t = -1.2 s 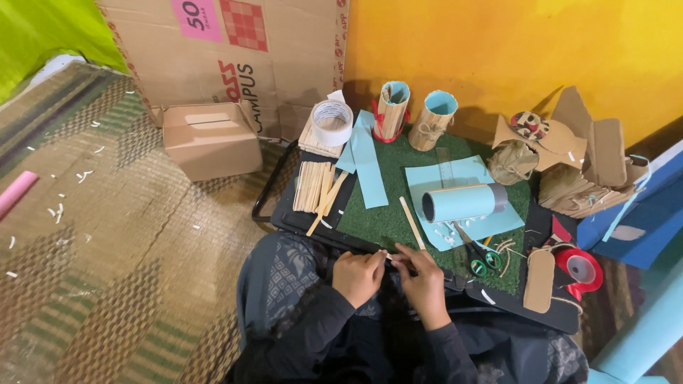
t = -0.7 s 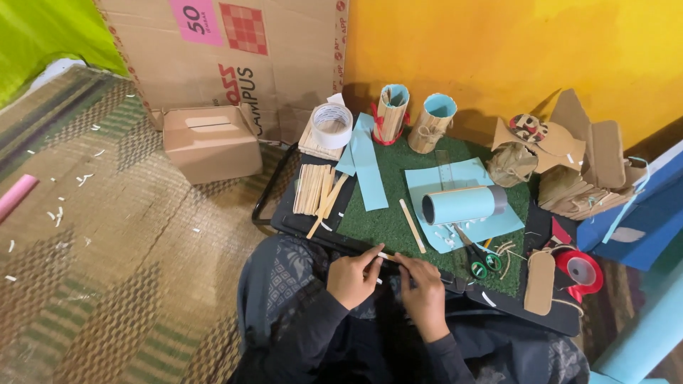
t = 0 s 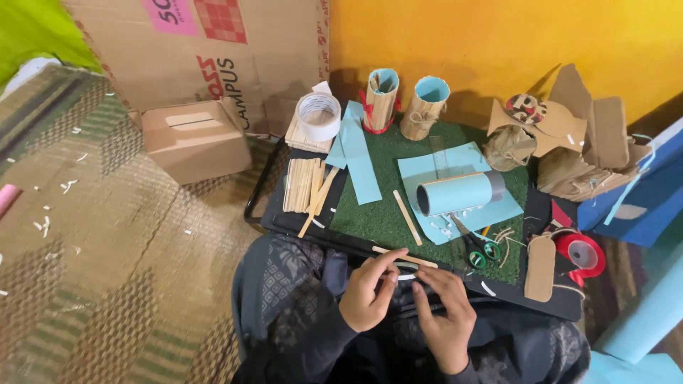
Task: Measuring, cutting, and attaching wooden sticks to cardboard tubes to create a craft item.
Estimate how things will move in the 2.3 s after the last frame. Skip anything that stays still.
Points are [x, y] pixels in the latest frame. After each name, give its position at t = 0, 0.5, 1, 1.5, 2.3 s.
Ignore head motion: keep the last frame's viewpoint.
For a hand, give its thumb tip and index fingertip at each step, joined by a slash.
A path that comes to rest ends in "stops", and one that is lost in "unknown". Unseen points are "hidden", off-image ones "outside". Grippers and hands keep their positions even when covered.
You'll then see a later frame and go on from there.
left hand: [392, 280]/[405, 250] [410, 295]/[421, 266] [407, 302]/[419, 273] [408, 301]/[419, 271] [406, 303]/[411, 273]
right hand: [413, 289]/[419, 276] [417, 297]/[422, 286] [415, 304]/[419, 293] stops

